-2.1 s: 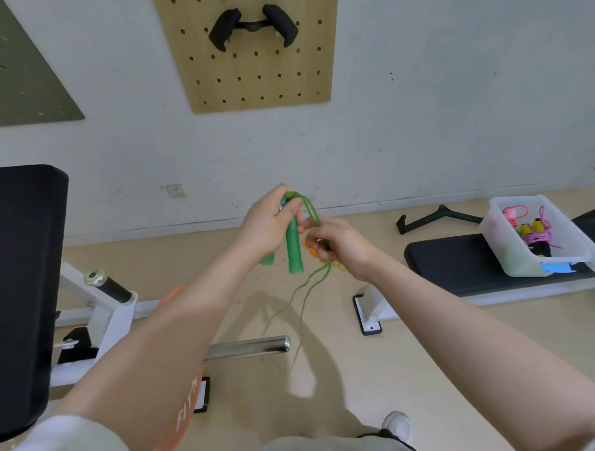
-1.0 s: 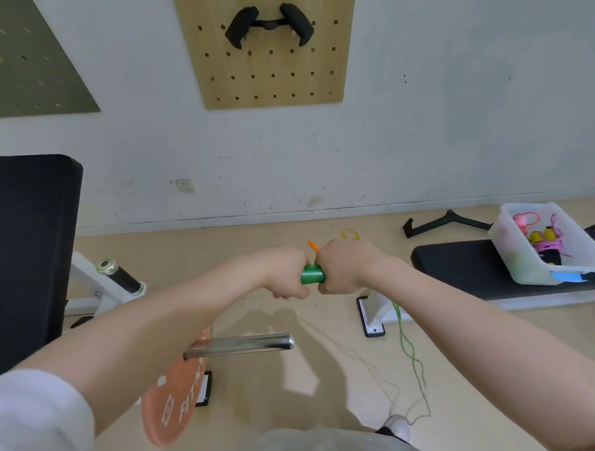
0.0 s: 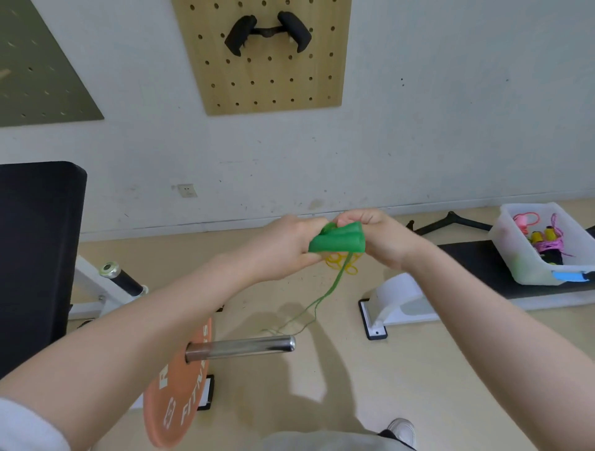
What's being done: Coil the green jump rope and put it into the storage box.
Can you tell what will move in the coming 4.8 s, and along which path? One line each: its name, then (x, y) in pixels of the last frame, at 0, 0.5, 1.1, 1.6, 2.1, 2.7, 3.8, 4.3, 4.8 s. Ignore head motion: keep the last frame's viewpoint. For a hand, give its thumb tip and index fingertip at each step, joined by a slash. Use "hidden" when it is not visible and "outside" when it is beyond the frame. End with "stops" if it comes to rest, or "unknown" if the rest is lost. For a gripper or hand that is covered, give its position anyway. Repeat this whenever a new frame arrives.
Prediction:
green jump rope: (333, 240) (314, 277) (313, 244) (334, 261) (307, 278) (317, 236) (327, 281) (309, 273) (323, 252)
left hand: (330, 249)/(323, 244) (289, 256)/(293, 258) (295, 253)/(292, 244) (323, 268)/(332, 223) (292, 272)/(301, 247) (310, 257)/(311, 215) (319, 294)/(323, 249) (291, 288)/(297, 260) (340, 272)/(329, 239)
right hand: (329, 233)/(332, 240) (316, 264)/(333, 270) (305, 278)/(306, 297) (327, 237)/(342, 251) (308, 277)/(316, 282) (321, 267)/(319, 284) (334, 228)/(335, 243) (322, 292)/(327, 294) (336, 262)/(344, 279)

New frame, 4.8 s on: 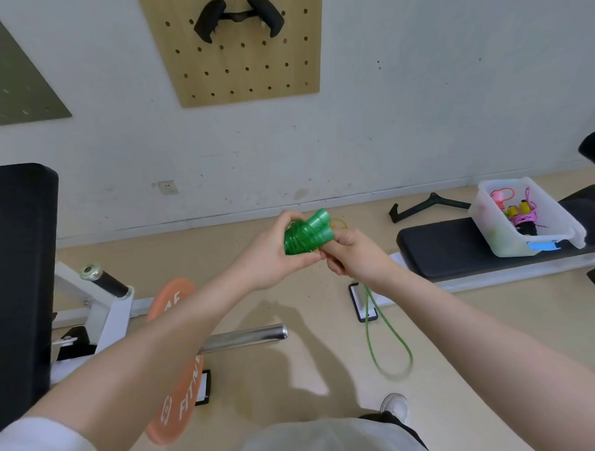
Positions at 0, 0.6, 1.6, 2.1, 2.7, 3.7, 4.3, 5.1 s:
green jump rope: (305, 235) (317, 284) (317, 240) (306, 214) (295, 248) (328, 270) (318, 268) (313, 254)
left hand: (322, 254)/(310, 222) (311, 304)/(315, 270) (316, 255)/(312, 221) (324, 218)/(314, 200) (323, 249)/(315, 240) (311, 282)/(317, 240) (310, 268)/(313, 248) (291, 271)/(300, 248)
right hand: (319, 244)/(327, 260) (310, 267)/(335, 265) (318, 256)/(309, 210) (301, 235)/(315, 242) (319, 255)/(328, 267) (331, 255)/(329, 258) (332, 249)/(323, 247) (329, 240)/(318, 244)

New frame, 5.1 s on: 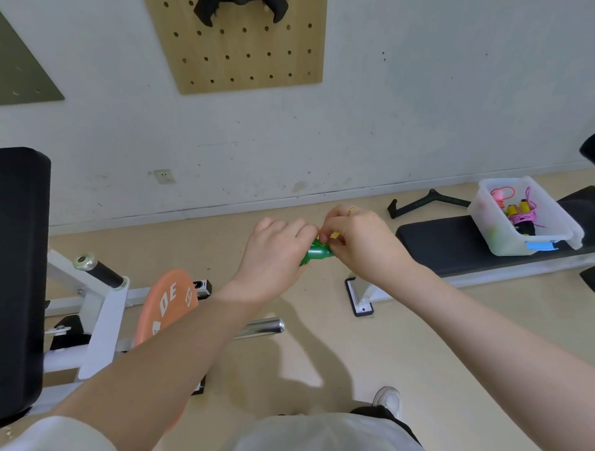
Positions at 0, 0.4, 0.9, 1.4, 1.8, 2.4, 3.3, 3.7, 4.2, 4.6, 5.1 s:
green jump rope: (316, 251) (309, 261) (304, 251) (305, 256) (298, 249) (301, 260) (284, 266) (306, 250) (401, 207) (506, 186) (523, 214)
left hand: (292, 267)/(302, 244) (283, 259)/(293, 249) (281, 254)/(289, 242) (291, 267)/(297, 249) (291, 251)/(297, 229) (281, 270)/(311, 215) (281, 267)/(295, 208) (311, 253)/(329, 219) (418, 184)/(429, 190) (511, 156)/(514, 176) (521, 188)/(519, 202)
right hand: (333, 237)/(321, 241) (311, 249)/(315, 254) (308, 246)/(309, 242) (318, 251)/(301, 244) (309, 232)/(302, 230) (311, 257)/(295, 253) (291, 249)/(297, 246) (322, 234)/(336, 230) (415, 198)/(406, 194) (518, 167)/(507, 168) (523, 207)/(526, 207)

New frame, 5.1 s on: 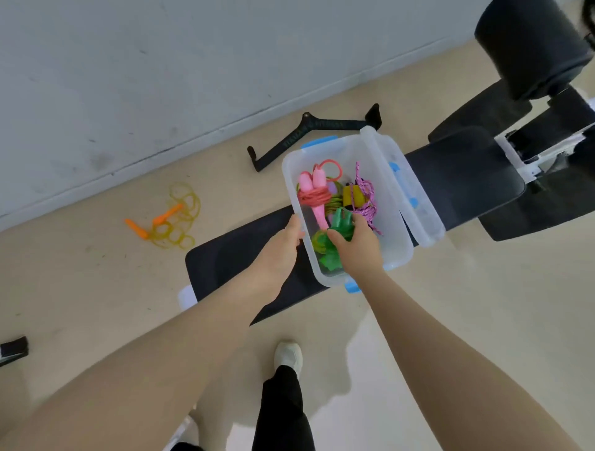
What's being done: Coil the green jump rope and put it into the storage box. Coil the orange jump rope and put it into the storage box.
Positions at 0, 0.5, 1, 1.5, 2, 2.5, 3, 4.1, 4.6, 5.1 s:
orange-handled jump rope with yellow cord: (167, 220) (167, 220) (167, 220) (167, 220) (163, 222) (151, 223) outside outside outside outside
left hand: (297, 216)/(311, 230) (286, 209)/(293, 213) (70, 236)/(81, 232) (2, 226)/(16, 218) (121, 235)/(134, 222) (119, 232)/(120, 227) outside outside unknown
right hand: (326, 230)/(342, 217) (314, 203)/(327, 190) (136, 224)/(137, 230) (82, 226)/(94, 224) (156, 222)/(151, 216) (143, 213)/(136, 213) outside outside unknown

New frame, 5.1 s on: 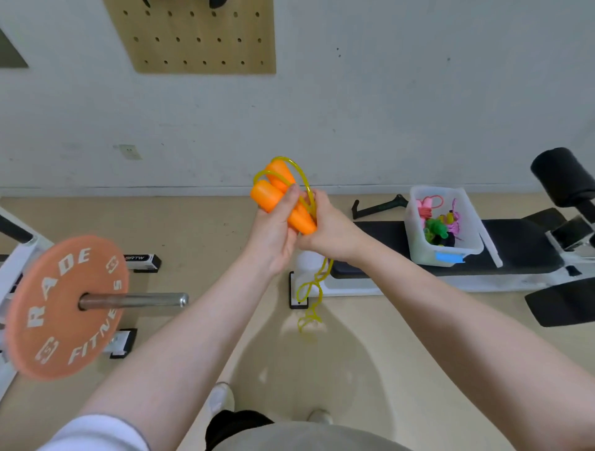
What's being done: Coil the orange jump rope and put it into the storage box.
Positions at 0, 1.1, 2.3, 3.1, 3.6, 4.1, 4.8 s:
orange-handled jump rope with yellow cord: (285, 198) (299, 255) (302, 297) (316, 276) (309, 210) (326, 261) (311, 239)
left hand: (299, 187)/(298, 183) (279, 246)/(281, 231) (274, 288)/(278, 279) (290, 258)/(303, 245) (294, 222)/(287, 213) (304, 278)/(329, 244) (298, 239)/(304, 206)
right hand: (294, 237)/(297, 201) (291, 270)/(318, 255) (309, 239)/(326, 243) (312, 253)/(337, 254) (302, 221)/(307, 225) (313, 271)/(327, 278) (294, 254)/(313, 217)

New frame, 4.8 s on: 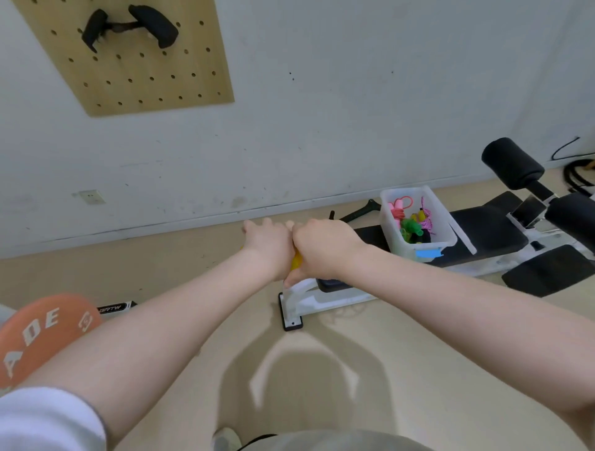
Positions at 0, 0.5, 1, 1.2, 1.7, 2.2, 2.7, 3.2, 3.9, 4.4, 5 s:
orange-handled jump rope with yellow cord: (297, 261) (310, 234) (293, 225) (293, 228) (295, 239) (340, 215) (272, 240) (303, 226) (307, 288) (289, 226) (281, 245)
left hand: (284, 263)/(284, 228) (305, 216)/(307, 160) (303, 224)/(302, 227) (310, 229)/(306, 236) (287, 252)/(276, 227) (355, 257)/(345, 159) (257, 260)/(257, 227) (312, 259)/(302, 196) (295, 295)/(301, 253) (307, 250)/(288, 235) (294, 252)/(270, 251)
right hand: (283, 280)/(295, 239) (296, 235)/(319, 245) (285, 238)/(286, 238) (285, 241)/(289, 250) (309, 240)/(310, 238) (309, 214)/(303, 204) (285, 261)/(303, 264) (305, 235)/(318, 234) (294, 260)/(309, 246) (298, 250)/(297, 257) (271, 280)/(278, 289)

